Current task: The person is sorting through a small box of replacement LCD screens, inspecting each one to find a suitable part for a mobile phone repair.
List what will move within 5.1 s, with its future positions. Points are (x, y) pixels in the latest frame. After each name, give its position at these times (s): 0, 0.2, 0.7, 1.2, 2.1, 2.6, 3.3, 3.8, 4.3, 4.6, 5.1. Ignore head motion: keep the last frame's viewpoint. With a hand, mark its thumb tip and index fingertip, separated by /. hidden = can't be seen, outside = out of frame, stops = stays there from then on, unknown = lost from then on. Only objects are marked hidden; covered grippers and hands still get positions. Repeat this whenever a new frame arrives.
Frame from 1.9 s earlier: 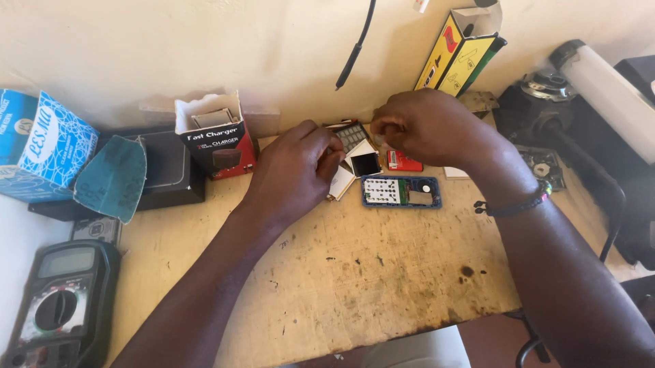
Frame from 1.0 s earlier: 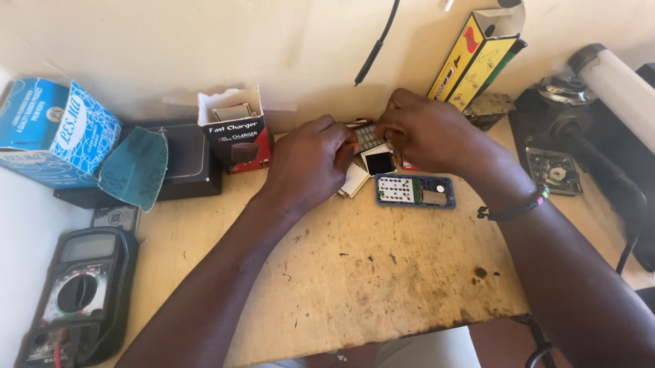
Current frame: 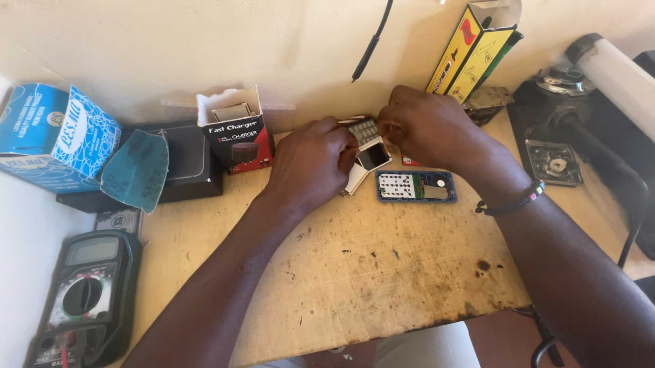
small LCD screen with orange flex cable: (374, 155) (372, 155) (376, 157) (376, 157) (377, 158) (373, 161) (338, 180) (355, 126) (355, 130) (352, 136) (360, 140)
white-backed LCD screen with yellow tab: (355, 179) (355, 179) (355, 179) (355, 179) (349, 177) (349, 181) (347, 183) (345, 184) (337, 178) (313, 175) (311, 174)
left hand: (356, 150)/(350, 151) (353, 148)/(349, 148) (357, 150)/(351, 148) (353, 149)/(339, 153) (331, 193)/(317, 175) (340, 190)/(344, 164) (328, 201)/(321, 167) (344, 204)/(331, 174) (330, 195)/(313, 176) (302, 188)/(290, 178) (348, 147)/(343, 141)
right hand: (389, 137)/(390, 136) (387, 134)/(387, 134) (389, 137)/(389, 138) (382, 146)/(380, 136) (386, 163)/(382, 156) (381, 160)/(382, 156) (347, 185)/(349, 178) (365, 136)/(372, 131) (365, 135)/(372, 130) (363, 142)/(369, 136) (362, 133)/(361, 123)

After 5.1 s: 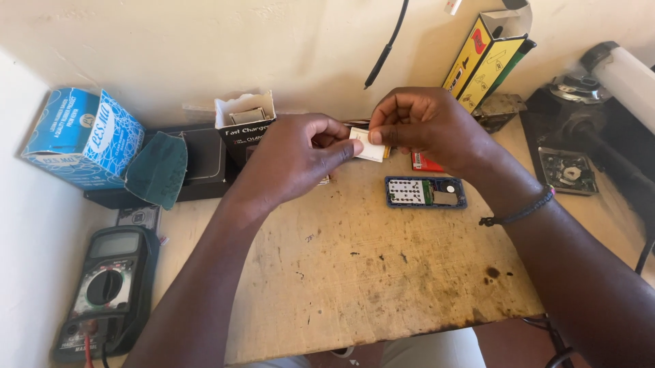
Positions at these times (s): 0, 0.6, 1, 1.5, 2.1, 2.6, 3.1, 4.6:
small LCD screen with orange flex cable: (368, 145) (356, 127) (357, 125) (359, 124) (369, 122) (357, 136) (346, 144) (228, 161)
left hand: (356, 152)/(352, 146) (336, 123)/(342, 123) (335, 121)/(342, 121) (343, 122)/(347, 119) (333, 131)/(342, 123) (308, 185)/(307, 168) (305, 188)/(305, 172) (357, 174)/(356, 164)
right hand: (371, 139)/(370, 129) (383, 108)/(367, 111) (385, 107)/(369, 111) (376, 123)/(367, 113) (372, 134)/(373, 120) (363, 140)/(360, 132) (350, 151)/(351, 140) (218, 173)/(240, 167)

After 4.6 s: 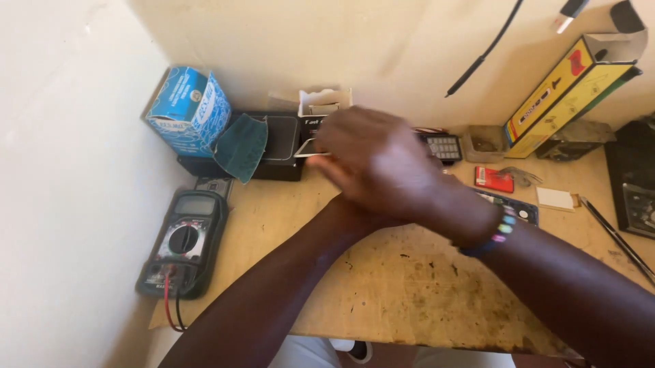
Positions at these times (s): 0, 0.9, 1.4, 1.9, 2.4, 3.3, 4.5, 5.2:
small LCD screen with orange flex cable: (310, 149) (269, 149) (268, 146) (275, 144) stops
white-backed LCD screen with yellow tab: hidden (443, 181) (449, 184) (441, 187) (426, 168) (432, 161) (443, 148) (453, 154)
LCD screen with yellow-edged white back: hidden hidden hidden hidden hidden (393, 173) hidden (425, 150)
left hand: (421, 181)/(420, 171) (446, 194)/(434, 173) (456, 196)/(441, 174) (434, 196)/(427, 185) (425, 179)/(415, 165) (424, 172)/(420, 163) (386, 187)/(376, 169) (425, 141)/(427, 141)
right hand: (305, 158)/(324, 156) (282, 175)/(286, 158) (303, 162)/(288, 160) (433, 125)/(425, 124) (441, 143)/(436, 136) (442, 150)/(436, 141) (453, 133)/(446, 131) (438, 150)/(432, 137)

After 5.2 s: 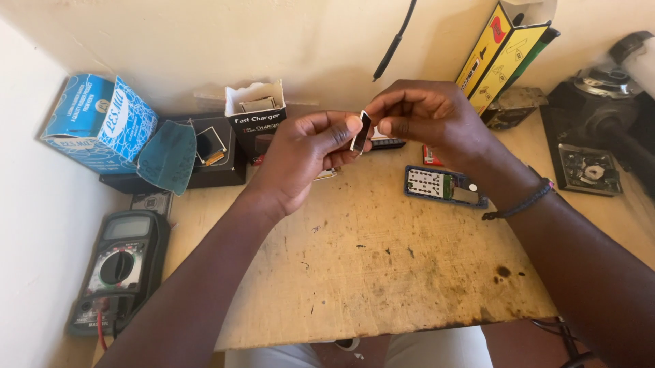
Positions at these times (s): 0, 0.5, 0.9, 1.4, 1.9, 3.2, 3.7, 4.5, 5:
LCD screen with yellow-edged white back: (361, 133) (365, 135) (368, 132) (363, 123) (372, 132) (366, 117) (373, 111) stops
left hand: (358, 123)/(363, 123) (358, 118)/(365, 129) (370, 135)/(377, 128) (352, 114)/(363, 136) (346, 108)/(372, 138) (363, 129)/(357, 113) (368, 137)/(356, 100) (357, 130)/(353, 103) (354, 119)/(353, 106)
right hand: (374, 131)/(367, 118) (376, 122)/(377, 115) (377, 122)/(380, 110) (373, 125)/(369, 104) (373, 110)/(367, 112) (378, 112)/(366, 104) (385, 113)/(375, 91) (381, 114)/(376, 91) (379, 120)/(384, 105)

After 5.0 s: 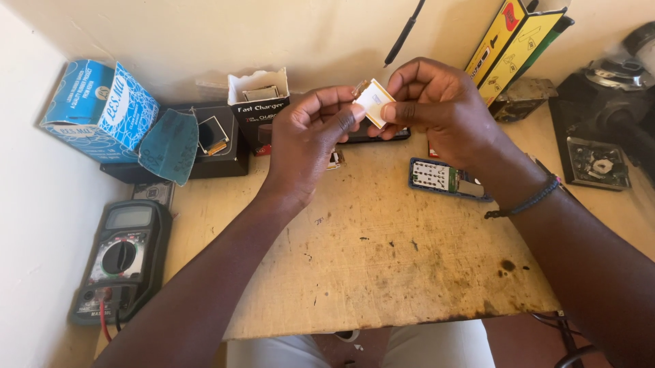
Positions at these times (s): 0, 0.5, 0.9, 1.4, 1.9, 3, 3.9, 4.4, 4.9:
LCD screen with yellow-edged white back: (375, 103) (361, 107) (358, 120) (359, 127) (364, 152) (368, 109) (524, 131) (502, 141) (427, 163)
opened blue mobile phone: (449, 179) (449, 179) (425, 184) (361, 189) stops
left hand: (359, 110)/(358, 96) (353, 102)/(359, 107) (358, 107)/(365, 103) (364, 113)/(374, 126) (384, 161)/(378, 148) (377, 120)/(382, 122) (530, 133)/(530, 125) (509, 144)/(509, 140) (431, 167)/(433, 159)
right hand: (384, 112)/(389, 96) (407, 160)/(412, 151) (415, 204)/(418, 172) (388, 124)/(386, 101) (375, 134)/(378, 118) (391, 104)/(395, 100) (609, 106)/(583, 134) outside/(644, 138) outside

